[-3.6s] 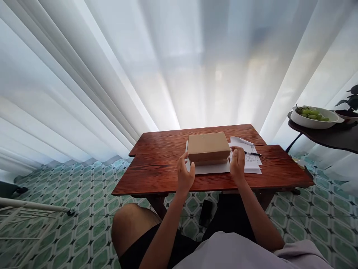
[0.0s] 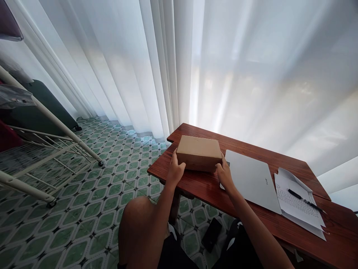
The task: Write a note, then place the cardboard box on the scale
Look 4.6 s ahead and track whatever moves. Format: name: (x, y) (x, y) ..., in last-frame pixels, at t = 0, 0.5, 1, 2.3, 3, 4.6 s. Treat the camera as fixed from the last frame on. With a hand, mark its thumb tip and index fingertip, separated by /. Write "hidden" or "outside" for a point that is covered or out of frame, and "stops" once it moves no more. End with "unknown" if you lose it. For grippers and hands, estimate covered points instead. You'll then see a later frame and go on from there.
brown cardboard box: (199, 152) (198, 153) (197, 153) (190, 153) stops
right hand: (218, 164)/(219, 151) (217, 166)/(219, 152) (216, 169)/(218, 153) (268, 208)/(270, 223) (301, 222)/(303, 239) (312, 204)/(313, 206)

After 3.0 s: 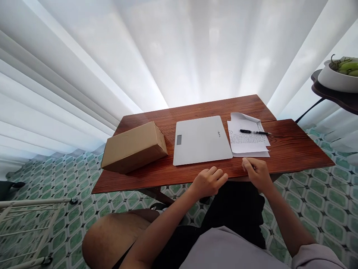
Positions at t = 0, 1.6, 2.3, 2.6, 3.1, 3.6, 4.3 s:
black pen: (255, 132) (253, 132) (285, 138) (286, 139) (283, 136) stops
left hand: (219, 178)/(223, 177) (263, 161)/(264, 160) (263, 162)/(265, 155) stops
right hand: (243, 160)/(248, 171) (261, 133)/(263, 134) (273, 133)/(267, 132) (264, 134)/(270, 140) stops

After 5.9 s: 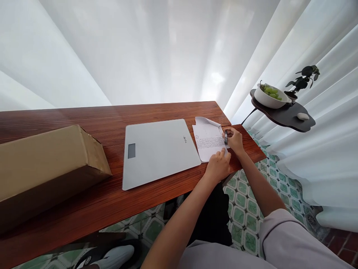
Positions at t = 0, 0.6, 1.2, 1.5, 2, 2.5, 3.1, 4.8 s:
brown cardboard box: (50, 170) (50, 170) (50, 170) (50, 170) (50, 170) (50, 170) (50, 170) (19, 182)
black pen: (226, 139) (213, 131) stops
left hand: (227, 164)/(227, 158) (228, 164)/(227, 158) (231, 171)/(229, 170) (203, 179)/(201, 182) (123, 190)/(129, 187) (35, 219)/(49, 218) unknown
right hand: (222, 134)/(224, 131) (220, 133)/(219, 130) (224, 127)/(220, 132) (223, 128)/(220, 133) (224, 128)/(221, 128) (226, 127)/(224, 131) (154, 123)/(158, 123) (70, 161)/(80, 145)

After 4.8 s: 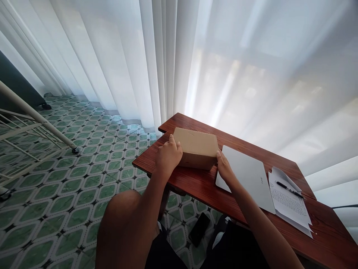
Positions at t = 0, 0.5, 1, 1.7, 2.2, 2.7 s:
brown cardboard box: (195, 147) (204, 144) (230, 146) (263, 160) (266, 166) (264, 168)
left hand: (178, 143)/(171, 136) (185, 140)/(178, 130) (203, 143)/(203, 136) (232, 159)/(235, 150) (234, 163)/(240, 155) (234, 163)/(238, 156)
right hand: (218, 151)/(214, 144) (220, 153)/(223, 144) (248, 158)/(249, 149) (282, 176)/(282, 166) (285, 181)/(285, 172) (284, 182)/(281, 174)

